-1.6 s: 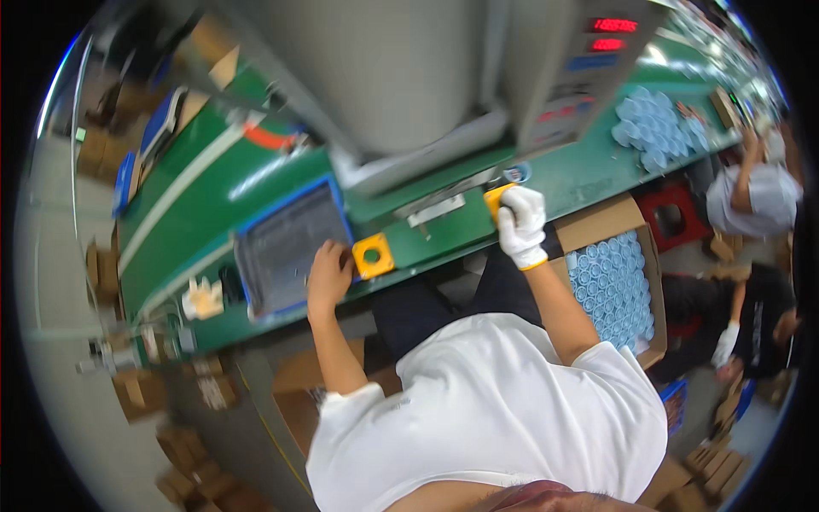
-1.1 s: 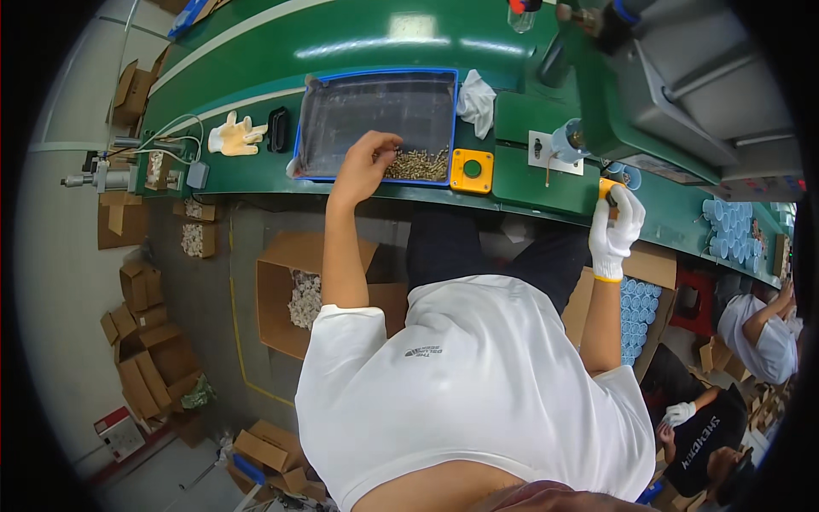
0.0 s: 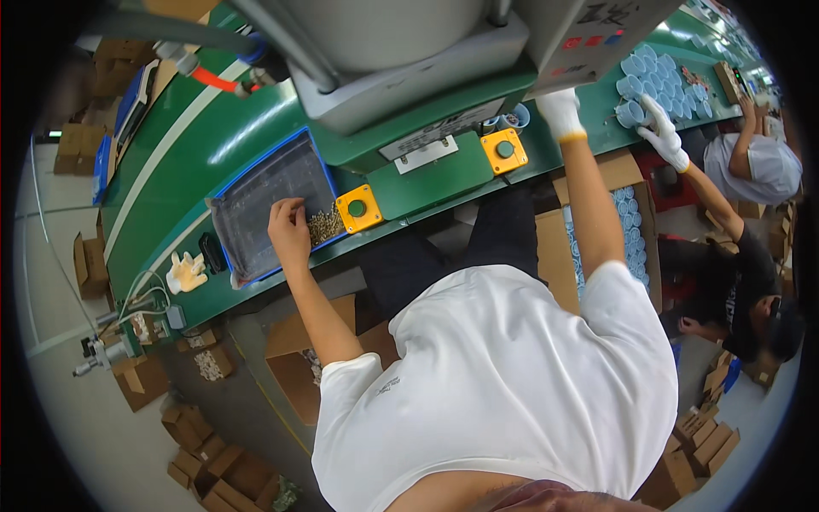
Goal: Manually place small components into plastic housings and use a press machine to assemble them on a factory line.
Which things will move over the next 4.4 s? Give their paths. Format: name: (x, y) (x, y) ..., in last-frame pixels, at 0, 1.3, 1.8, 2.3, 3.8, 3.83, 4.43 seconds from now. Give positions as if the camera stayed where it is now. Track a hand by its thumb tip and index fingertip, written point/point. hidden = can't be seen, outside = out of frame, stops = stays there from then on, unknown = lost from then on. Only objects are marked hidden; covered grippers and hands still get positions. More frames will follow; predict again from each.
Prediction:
left hand: (303, 205)/(304, 197) (312, 211)/(306, 203) (347, 217)/(351, 200) (312, 200)/(310, 194) (317, 212)/(314, 203) (319, 207)/(316, 200) (408, 118)/(403, 107)
right hand: (535, 77)/(529, 60) (460, 154)/(475, 118) (519, 143)/(515, 130) (545, 129)/(534, 120) (530, 131)/(523, 125) stops

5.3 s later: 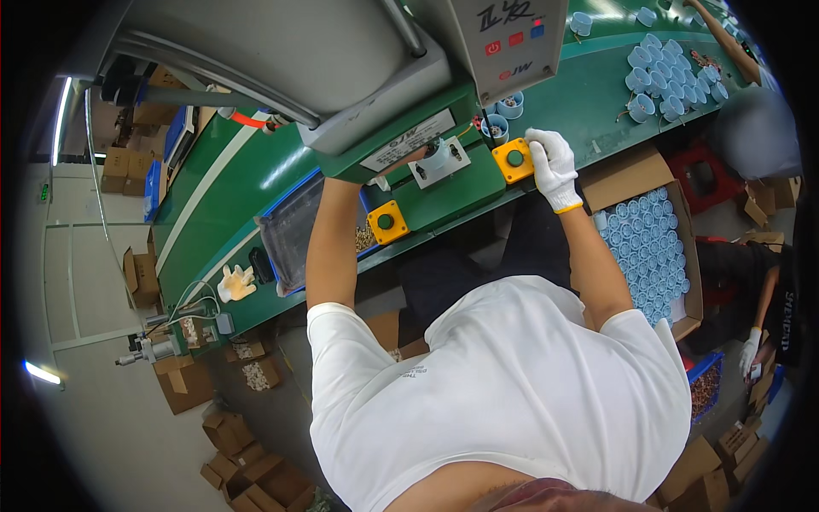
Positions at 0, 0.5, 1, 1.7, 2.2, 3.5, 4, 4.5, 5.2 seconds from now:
left hand: (409, 139)/(403, 128) (417, 147)/(411, 132) (414, 145)/(409, 129) (402, 149)/(399, 137) (408, 153)/(401, 142) (412, 152)/(413, 140) (388, 216)/(384, 210) (338, 222)/(331, 216) (358, 231)/(355, 231)

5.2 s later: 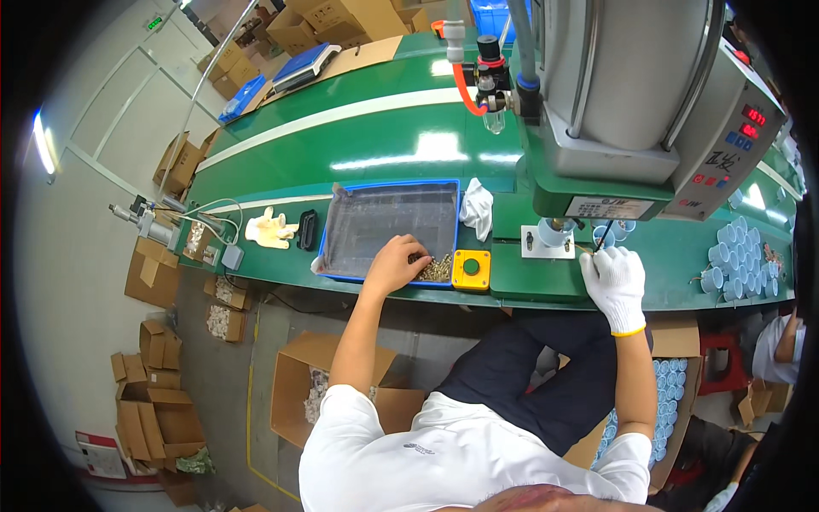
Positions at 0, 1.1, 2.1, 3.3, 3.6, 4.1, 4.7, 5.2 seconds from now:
light blue plastic housing: hidden hidden hidden (714, 252) (683, 239) (640, 245) stops
light blue plastic housing: hidden hidden hidden (713, 275) (683, 265) (629, 266) stops
light blue plastic housing: hidden hidden hidden hidden hidden hidden (714, 215) (717, 260)
left hand: (426, 259)/(422, 257) (409, 254)/(403, 255) (420, 256)/(414, 257) (410, 249)/(403, 250) stops
right hand: (589, 260)/(601, 269) (523, 230)/(530, 223) (471, 168)/(470, 155) (716, 267)/(713, 254) (687, 252)/(685, 243) (700, 227)/(705, 215) (720, 220)/(721, 217) (725, 273)/(722, 261)

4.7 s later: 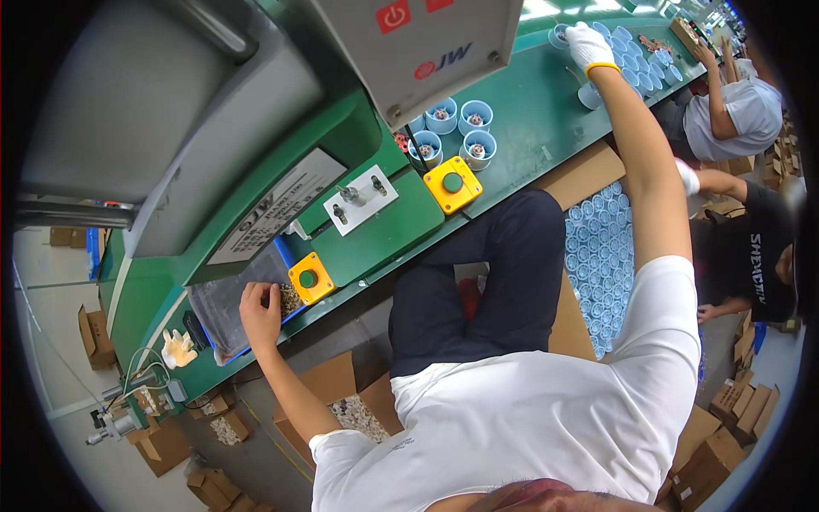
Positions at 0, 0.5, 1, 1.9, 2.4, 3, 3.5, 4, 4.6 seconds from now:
light blue plastic housing: (561, 37) (590, 78) (582, 90) (479, 104) stops
light blue plastic housing: (590, 95) (590, 95) (590, 95) (590, 95) (590, 95) (590, 95) (590, 95) (590, 95) (460, 138)
left hand: (274, 286)/(270, 291) (273, 285)/(270, 289) (269, 287)/(266, 291) (241, 289)/(239, 290) (233, 283)/(231, 275) (452, 283)/(449, 277) (479, 144)/(472, 145) (460, 144)/(457, 140) (462, 147)/(461, 143)
right hand: (571, 38)/(570, 35) (608, 87)/(596, 77) (585, 93)/(586, 86) (543, 192)/(546, 198) (531, 196)/(537, 198) (542, 202)/(543, 203) (548, 201)/(549, 202) stops

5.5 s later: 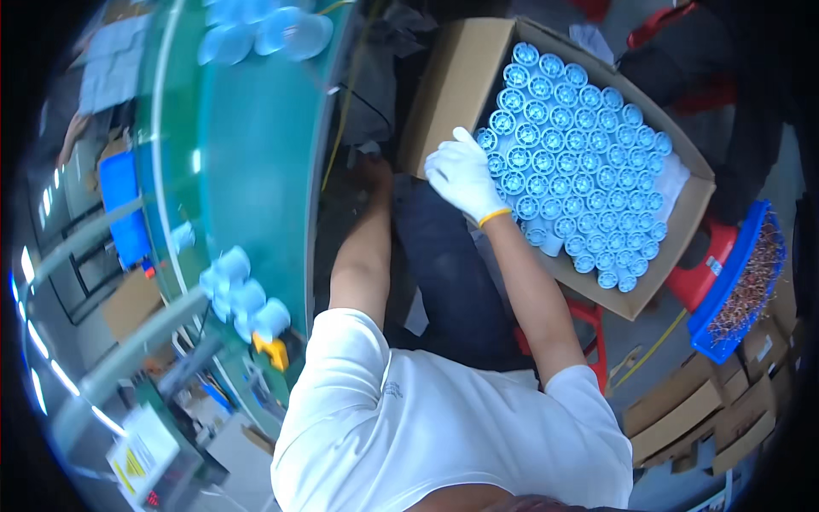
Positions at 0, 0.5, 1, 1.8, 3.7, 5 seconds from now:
light blue plastic housing: (369, 150) (429, 289) (376, 432) (229, 273) (244, 308) (244, 308)
light blue plastic housing: hidden hidden hidden hidden (286, 41) (226, 259)
light blue plastic housing: hidden hidden hidden hidden (327, 55) (246, 277)
left hand: (376, 155)/(367, 153) (434, 320)/(436, 313) (319, 410)/(313, 411) (276, 382)/(268, 377) (286, 383)/(281, 379) (286, 386)/(284, 381)
right hand: (434, 171)/(435, 167) (446, 246)/(427, 239) (396, 439)/(363, 400) (248, 294)/(228, 248) (321, 25)/(280, 17) (259, 6)/outside

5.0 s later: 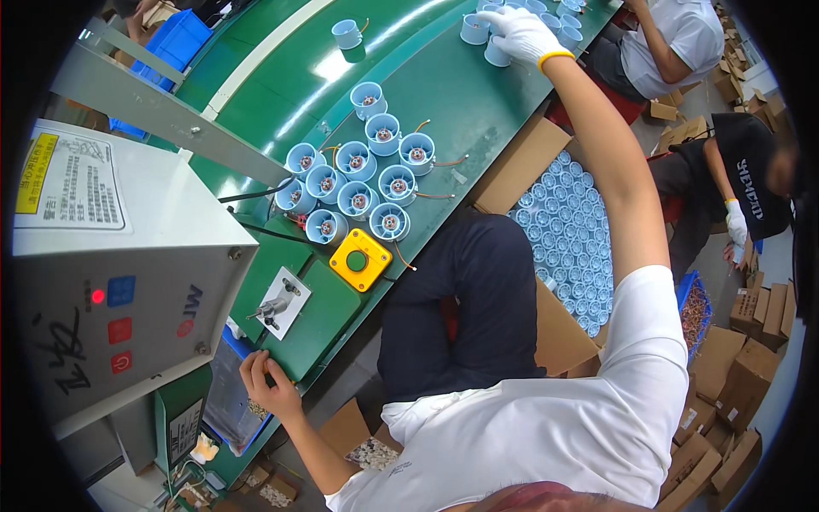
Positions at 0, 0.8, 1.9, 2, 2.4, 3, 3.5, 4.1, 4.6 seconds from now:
light blue plastic housing: (475, 28) (392, 110) stops
light blue plastic housing: (498, 52) (431, 130) stops
light blue plastic housing: hidden hidden hidden hidden (523, 3) (475, 54) (448, 69) stops
light blue plastic housing: hidden hidden (535, 28) (536, 28) (539, 29) (495, 73) (486, 100) stops
light blue plastic housing: hidden hidden hidden hidden hidden outside outside (473, 6) (449, 38)
light blue plastic housing: hidden hidden hidden hidden hidden hidden (571, 40) (520, 47) (520, 47)
right hand: (497, 31)/(489, 18) (434, 68)/(425, 58) (451, 51)/(439, 43) (505, 16)/(499, 3) (539, 13)/outside (496, 55)/(477, 45) (566, 24)/(562, 18) (482, 15)/outside (442, 49)/(451, 38)

